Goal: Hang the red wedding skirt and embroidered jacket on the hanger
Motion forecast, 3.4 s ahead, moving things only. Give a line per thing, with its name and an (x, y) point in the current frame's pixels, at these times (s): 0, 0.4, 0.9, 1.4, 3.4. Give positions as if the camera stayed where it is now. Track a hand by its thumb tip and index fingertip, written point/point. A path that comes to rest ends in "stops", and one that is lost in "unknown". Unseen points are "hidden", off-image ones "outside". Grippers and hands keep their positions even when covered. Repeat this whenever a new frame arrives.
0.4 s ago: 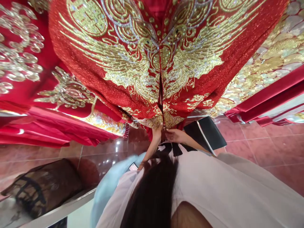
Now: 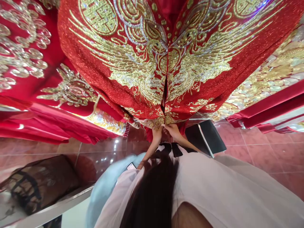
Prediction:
red jacket with gold phoenix embroidery: (166, 68) (167, 69) (170, 75) (173, 79) (174, 69)
right hand: (161, 124)/(164, 129) (164, 125)/(165, 127) (165, 126)/(166, 128) (167, 122)/(168, 125) outside

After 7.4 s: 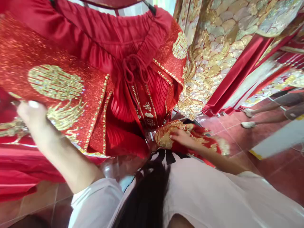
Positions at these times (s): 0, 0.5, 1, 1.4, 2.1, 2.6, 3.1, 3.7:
red pleated drawstring wedding skirt: hidden (130, 91) (132, 91) (136, 90) (136, 94) (143, 101) (145, 95) (142, 94)
right hand: (172, 136)/(173, 138) (164, 134)/(167, 132) (142, 77)/(131, 69) (138, 61)/(129, 55) (133, 76)/(135, 74) (159, 117)/(168, 110) (167, 131)/(163, 125) (148, 106)/(146, 106)

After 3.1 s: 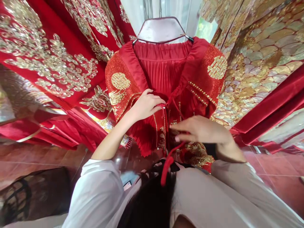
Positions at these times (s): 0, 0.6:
right hand: (176, 136)/(174, 130) (167, 111)/(165, 111)

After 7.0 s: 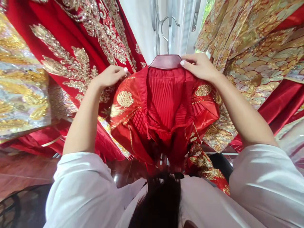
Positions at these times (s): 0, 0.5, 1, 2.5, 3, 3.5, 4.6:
red pleated drawstring wedding skirt: (165, 120) (167, 118) (165, 114) (165, 114) (166, 114) hidden (164, 111)
left hand: (131, 69)/(127, 74) (144, 65)/(133, 76) (142, 72)/(135, 81) (149, 67)/(145, 74) (189, 58)/(183, 60) (187, 60)/(181, 59) (144, 74)/(143, 74)
right hand: (182, 64)/(178, 64) (192, 65)/(192, 72) (209, 98)/(208, 92) (191, 75)/(199, 57) (202, 75)/(200, 82) unknown

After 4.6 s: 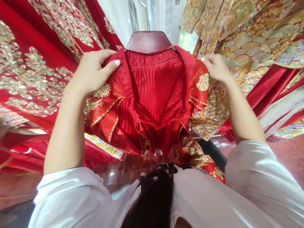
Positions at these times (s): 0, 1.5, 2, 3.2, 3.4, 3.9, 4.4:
red pleated drawstring wedding skirt: (152, 108) (154, 100) (155, 103) (157, 105) (156, 103) stops
left hand: (119, 61)/(119, 63) (146, 122)/(144, 126) (157, 133)/(155, 135) (159, 144)/(161, 145) (159, 141)/(160, 143) (159, 140)/(160, 142) (161, 143)/(160, 145)
right hand: (197, 61)/(196, 67) (170, 118)/(175, 124) (167, 121)/(171, 126) (157, 140)/(161, 145) (159, 129)/(160, 133) (154, 117)/(151, 123) (157, 124)/(157, 127)

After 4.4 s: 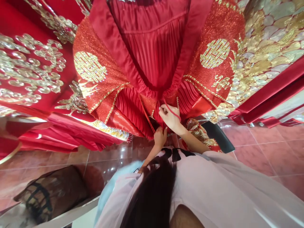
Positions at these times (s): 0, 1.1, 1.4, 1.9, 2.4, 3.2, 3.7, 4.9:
left hand: (165, 128)/(164, 130) (163, 120)/(165, 121) (148, 115)/(151, 111) (156, 110)/(156, 107) (148, 116)/(148, 113) (135, 138)/(137, 128) (168, 114)/(171, 114) (151, 86)/(152, 87)
right hand: (160, 109)/(160, 112) (159, 115)/(158, 120) (159, 115)/(158, 117) (159, 118)/(158, 122) (158, 121)/(159, 126) (170, 111)/(170, 117) (164, 117)/(163, 121) (162, 80)/(162, 81)

